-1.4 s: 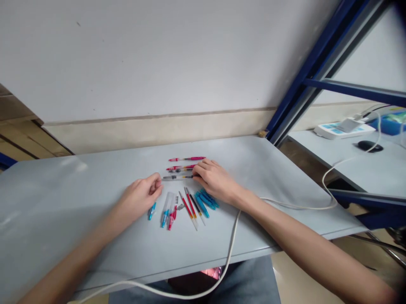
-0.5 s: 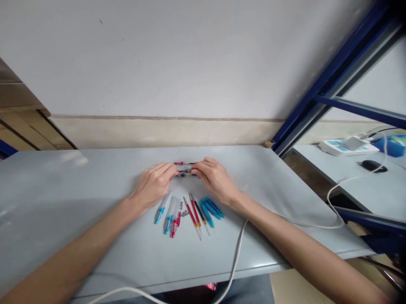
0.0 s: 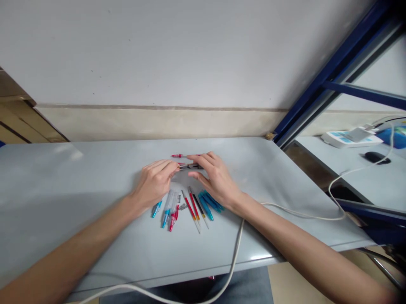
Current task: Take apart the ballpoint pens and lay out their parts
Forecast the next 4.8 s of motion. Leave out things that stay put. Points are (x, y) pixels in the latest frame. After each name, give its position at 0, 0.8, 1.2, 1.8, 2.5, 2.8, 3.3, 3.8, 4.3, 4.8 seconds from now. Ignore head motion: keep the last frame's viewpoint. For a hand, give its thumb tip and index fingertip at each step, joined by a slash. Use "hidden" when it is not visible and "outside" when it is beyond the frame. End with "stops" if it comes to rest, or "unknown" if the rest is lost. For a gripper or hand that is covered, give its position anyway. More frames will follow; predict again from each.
black pen with clear barrel: (184, 167) (185, 169) (185, 169) (185, 165) (161, 164) (162, 167) (163, 166) (163, 168) (164, 168) (171, 177)
black pen grip section: hidden hidden hidden (201, 167) (208, 162) (206, 175) (202, 200) (208, 188) (213, 178) (218, 195)
black ink refill: hidden hidden hidden (193, 168) (178, 161) (179, 161) (181, 162) (180, 162) (182, 158) (190, 168)
left hand: (173, 170)/(178, 174) (177, 171)/(178, 179) (178, 172)/(177, 180) (164, 174)/(189, 165) (162, 164)/(163, 172) (165, 164)/(163, 173) (167, 165)/(166, 174) (168, 165)/(167, 174) (172, 165)/(172, 172) (181, 173)/(181, 179)
right hand: (191, 169)/(187, 167) (190, 169)/(186, 169) (193, 169)/(188, 170) (212, 172)/(195, 171) (205, 162)/(203, 168) (189, 185)/(193, 194) (182, 205)/(180, 213) (191, 186)/(191, 191) (211, 180)/(216, 187) (200, 168)/(195, 169)

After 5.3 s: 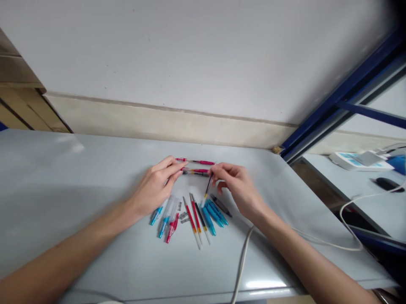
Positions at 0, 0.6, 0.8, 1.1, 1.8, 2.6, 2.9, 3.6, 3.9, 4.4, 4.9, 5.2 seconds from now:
black pen with clear barrel: (173, 175) (169, 176) (169, 175) (165, 172) (148, 203) stops
black pen with clear barrel: (197, 173) (197, 173) (197, 173) (197, 173) (197, 173) (192, 169) (190, 174) (188, 177) (187, 178) (186, 171) (170, 168) (166, 167)
black pen grip section: hidden hidden hidden hidden hidden hidden hidden hidden hidden (202, 171) (213, 164) hidden
black ink refill: (207, 187) (198, 210) (196, 218) stops
black ink refill: hidden hidden hidden hidden hidden hidden hidden hidden hidden (194, 173) (187, 167) (182, 163)
left hand: (180, 171)/(192, 165) (178, 170)/(180, 171) (177, 171)/(178, 172) (171, 170)/(169, 173) (171, 168)/(172, 165) (172, 169)/(178, 176) (170, 173)/(178, 180) (175, 179)/(175, 188) (175, 176)/(172, 187) (174, 172)/(188, 168) (171, 166)/(171, 176) (168, 164)/(168, 174)
right hand: (213, 165)/(210, 176) (195, 188)/(202, 199) (190, 197)/(200, 206) (206, 181)/(206, 188) (211, 175)/(205, 175) (202, 169)/(199, 175) (199, 172)/(195, 174) (194, 179)/(192, 179) (196, 177)/(191, 181) (201, 176)/(191, 173) (210, 167)/(205, 169) (196, 181)/(199, 193)

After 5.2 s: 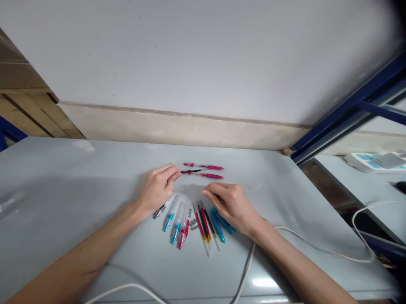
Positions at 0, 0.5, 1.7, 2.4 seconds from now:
black pen with clear barrel: (175, 176) (177, 178) (179, 185) (184, 180)
black ink refill: (190, 171) (192, 174) (200, 176) (214, 199)
left hand: (178, 173)/(178, 182) (177, 176)/(179, 184) (187, 180)/(187, 188) (187, 180)/(192, 178)
right hand: (205, 191)/(208, 202) (192, 211)/(193, 218) (214, 179)/(208, 175) (212, 177)/(219, 194)

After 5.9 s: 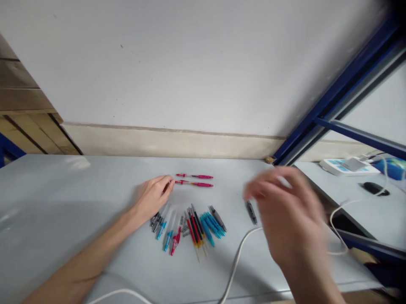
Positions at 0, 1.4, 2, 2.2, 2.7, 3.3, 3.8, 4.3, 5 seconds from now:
red pen with clear barrel: (194, 183) (190, 189) (190, 192) (189, 193) (188, 195) (184, 190) (179, 191) (168, 188) (169, 190)
red pen grip section: hidden hidden hidden hidden hidden (198, 187) (201, 191) (200, 202) (199, 219)
red ink refill: hidden hidden hidden hidden hidden (191, 189) (192, 191) (184, 183) (186, 185)
left hand: (173, 182)/(172, 189) (175, 190)/(176, 198) (181, 191)/(179, 200) (185, 193)/(179, 199) (188, 196)/(178, 202) (176, 191)/(183, 191) (179, 192)/(178, 198) (171, 184)/(171, 192) (172, 187)/(174, 194)
right hand: (240, 178)/(231, 178) (198, 188)/(196, 190) (195, 192)/(192, 194) (196, 192)/(194, 194) (200, 191)/(197, 198) (206, 187)/(195, 189) (200, 191)/(195, 193) (193, 205)/(195, 212) (185, 224)/(184, 225)

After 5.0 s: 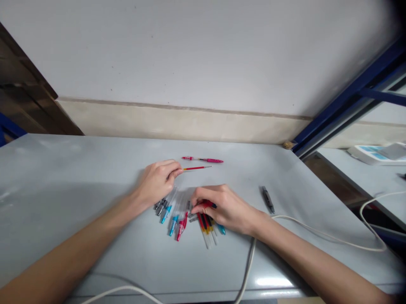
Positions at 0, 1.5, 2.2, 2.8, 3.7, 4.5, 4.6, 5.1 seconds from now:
red pen with clear barrel: (174, 172) (176, 172) (174, 171) (174, 171) (173, 170) (157, 198) (154, 204) (154, 204)
black pen grip section: (267, 199) (269, 198) (236, 203) stops
red pen grip section: (209, 203) (272, 173) (242, 194) (268, 195) stops
red ink refill: (193, 168) (196, 167) (194, 167) (198, 160) (214, 168) (208, 212) (209, 212) (207, 215)
left hand: (178, 169)/(179, 177) (180, 170)/(181, 177) (178, 170)/(180, 176) (184, 167)/(185, 174) (181, 166)/(188, 163) (173, 175)/(166, 180) stops
right hand: (193, 209)/(192, 210) (271, 173)/(267, 180) (236, 191)/(228, 186) (219, 167)/(217, 167) (224, 154)/(224, 159) (207, 188)/(207, 195) (207, 189)/(208, 196) (203, 196)/(206, 199)

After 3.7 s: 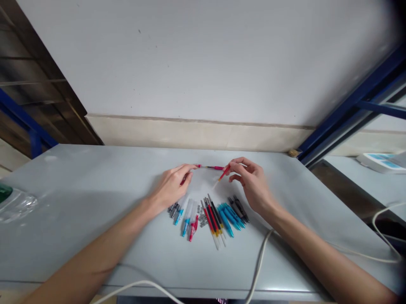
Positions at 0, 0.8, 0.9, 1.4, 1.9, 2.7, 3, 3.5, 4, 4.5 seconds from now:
red pen with clear barrel: (186, 177) (172, 201) (170, 207) stops
red pen with clear barrel: (211, 167) (211, 167) (211, 167) (211, 167) (211, 167) (205, 172) (201, 177) (203, 179) (200, 181) (191, 175)
red ink refill: (222, 176) (218, 216) stops
left hand: (191, 174)/(198, 171) (184, 181)/(178, 185) (185, 181)/(177, 186) (187, 180)/(178, 188) (187, 179)/(181, 188) (192, 170)/(196, 176) (184, 178)/(192, 182) (186, 184)/(194, 187) (200, 180)/(190, 187) (193, 174)/(192, 182)
right hand: (230, 163)/(230, 168) (216, 194)/(216, 200) (216, 195)/(216, 201) (212, 201)/(215, 204) (225, 173)/(219, 161) (220, 170)/(216, 177) (212, 177)/(209, 177) (208, 181)/(205, 180) (225, 177)/(214, 181) (220, 173)/(215, 178)

